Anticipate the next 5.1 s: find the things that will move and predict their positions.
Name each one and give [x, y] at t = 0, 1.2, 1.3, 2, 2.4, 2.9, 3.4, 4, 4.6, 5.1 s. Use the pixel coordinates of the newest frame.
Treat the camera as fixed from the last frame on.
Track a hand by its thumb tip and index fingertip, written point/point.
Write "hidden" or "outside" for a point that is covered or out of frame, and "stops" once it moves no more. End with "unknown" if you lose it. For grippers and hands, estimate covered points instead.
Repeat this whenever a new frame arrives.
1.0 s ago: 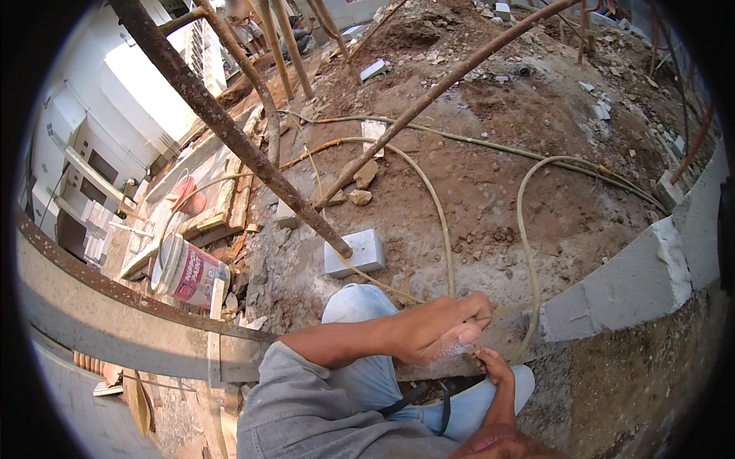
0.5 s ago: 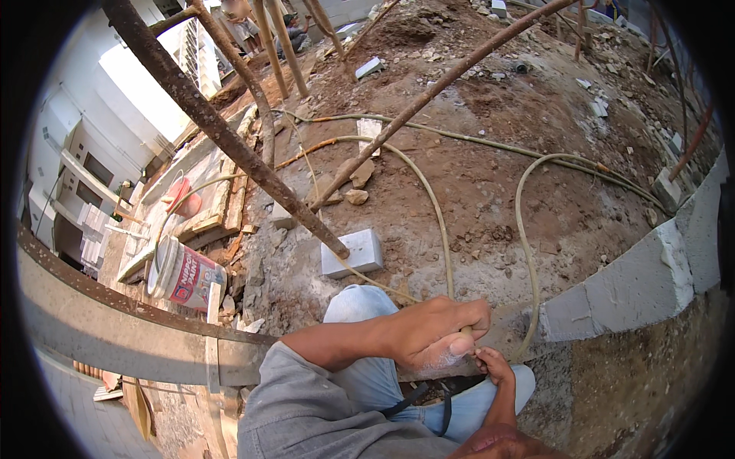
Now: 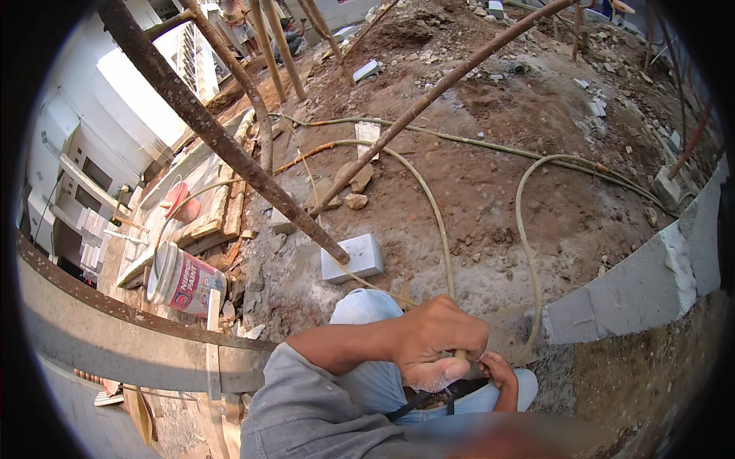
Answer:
thin yellowish translucent hose: [390, 295] [364, 282] [363, 280] [359, 280] [360, 279] [359, 279] [361, 280] [370, 280] [458, 316] [467, 324]
left hand: [458, 372]/[450, 357] [451, 387]/[445, 364] [447, 388]/[443, 364] [457, 392]/[453, 365] [460, 387]/[455, 363] [458, 386]/[454, 360] [460, 391]/[456, 363] [467, 439]/[471, 408] [435, 398]/[450, 387] [510, 332]/[506, 327]
right hand: [479, 353]/[473, 359] [480, 353]/[474, 359] [479, 354]/[474, 359] [483, 356]/[478, 362] [481, 357]/[477, 363] [483, 357]/[477, 363] [481, 360]/[476, 365] [483, 360]/[477, 366] [474, 362]/[470, 369] [468, 370]/[465, 375]

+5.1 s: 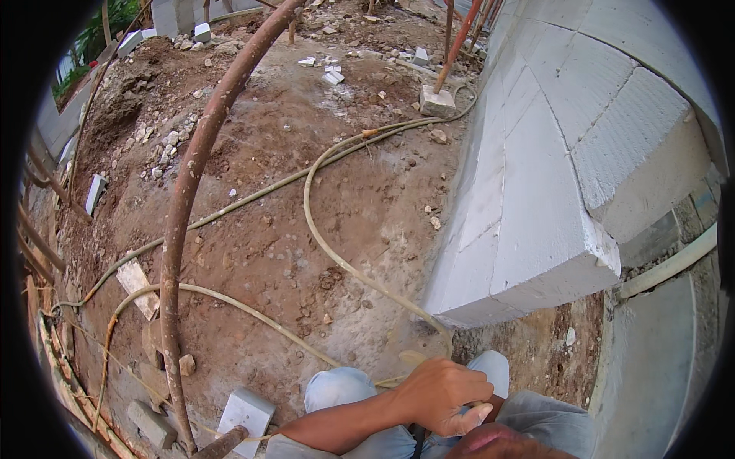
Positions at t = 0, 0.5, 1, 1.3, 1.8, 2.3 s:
thin yellowish translucent hose: [388, 381] [330, 412] outside outside hidden hidden
left hand: [484, 409]/[468, 401] [448, 377]/[440, 388] [358, 443]/outside outside unknown
right hand: [413, 386]/[414, 389] [424, 428]/[426, 429] [506, 424]/[503, 424] [502, 443]/[497, 438] [521, 444]/[515, 442] [536, 434]/[529, 432]

